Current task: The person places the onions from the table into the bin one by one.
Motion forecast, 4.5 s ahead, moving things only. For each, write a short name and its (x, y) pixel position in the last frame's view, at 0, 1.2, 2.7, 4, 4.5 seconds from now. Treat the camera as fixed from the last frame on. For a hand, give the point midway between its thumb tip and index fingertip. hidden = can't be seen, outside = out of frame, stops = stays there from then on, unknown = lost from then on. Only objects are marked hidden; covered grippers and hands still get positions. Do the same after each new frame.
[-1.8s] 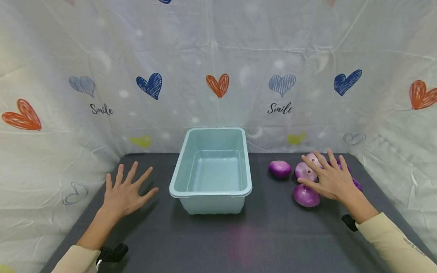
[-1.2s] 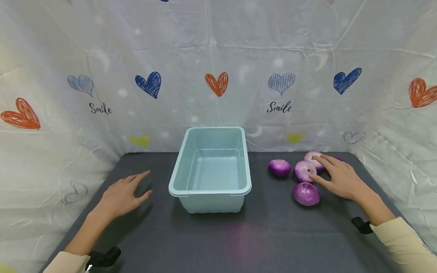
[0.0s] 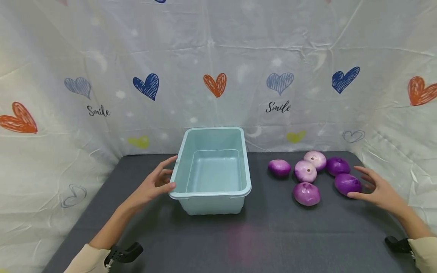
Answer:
purple onion: (348, 184) (347, 183) (302, 156) (266, 142) (244, 142)
right hand: (335, 178) (329, 180) (288, 155) (253, 141) (232, 141)

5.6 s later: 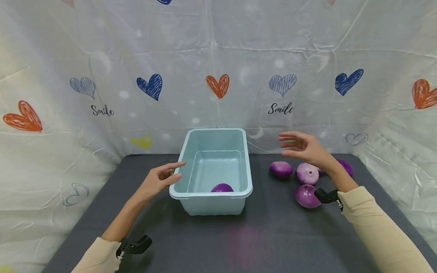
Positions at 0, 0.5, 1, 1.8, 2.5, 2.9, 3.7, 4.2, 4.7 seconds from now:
purple onion: (341, 170) (341, 170) (341, 170) (341, 170) (340, 169) (340, 169) (348, 164) (342, 160) (334, 158)
right hand: (267, 144) (291, 149) (314, 154) (331, 160) (323, 163) (322, 163) (329, 157) (325, 154) (317, 153)

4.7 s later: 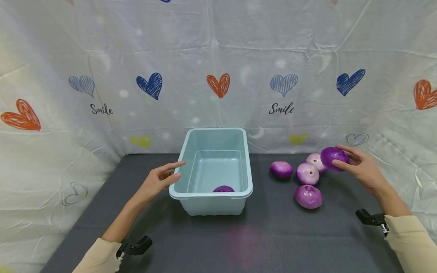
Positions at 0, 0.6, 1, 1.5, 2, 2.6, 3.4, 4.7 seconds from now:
purple onion: (335, 159) (317, 155) (301, 150) (283, 148) (266, 145) (242, 146) (208, 180) (208, 180)
right hand: (317, 153) (301, 148) (285, 145) (267, 143) (250, 140) (226, 142) (248, 141) (304, 148)

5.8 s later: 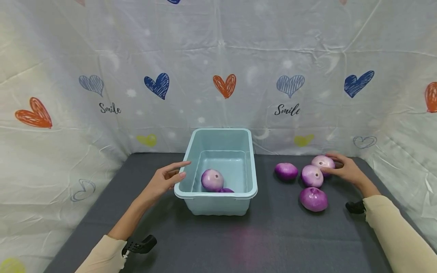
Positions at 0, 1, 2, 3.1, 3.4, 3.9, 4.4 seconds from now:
pale-topped purple onion: (323, 166) (327, 163) (325, 158) (303, 156) (295, 154) (286, 150) (272, 146)
right hand: (308, 160) (310, 159) (310, 155) (289, 152) (282, 150) (273, 147) (260, 143)

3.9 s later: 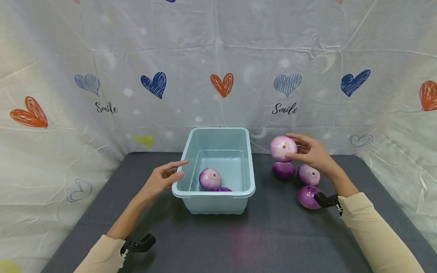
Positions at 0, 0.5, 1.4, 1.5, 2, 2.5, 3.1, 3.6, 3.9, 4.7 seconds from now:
pale-topped purple onion: (283, 149) (269, 145) (245, 146) (242, 146) (226, 171) stops
right hand: (270, 145) (257, 142) (233, 142) (231, 143) (230, 144) (252, 143) (275, 149) (293, 158) (297, 163) (293, 170)

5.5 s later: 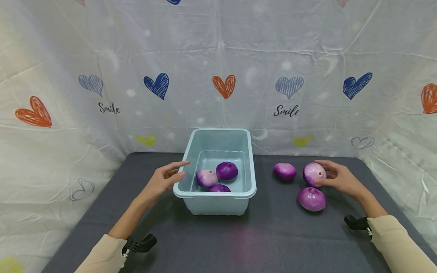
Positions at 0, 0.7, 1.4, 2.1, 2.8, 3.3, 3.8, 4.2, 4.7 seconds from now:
pale-topped purple onion: (315, 174) (307, 165) (290, 152) (272, 147) (249, 149) (235, 162) (228, 182) stops
right hand: (298, 171) (292, 161) (277, 148) (259, 144) (237, 146) (237, 145) (261, 149) (278, 156) (294, 170)

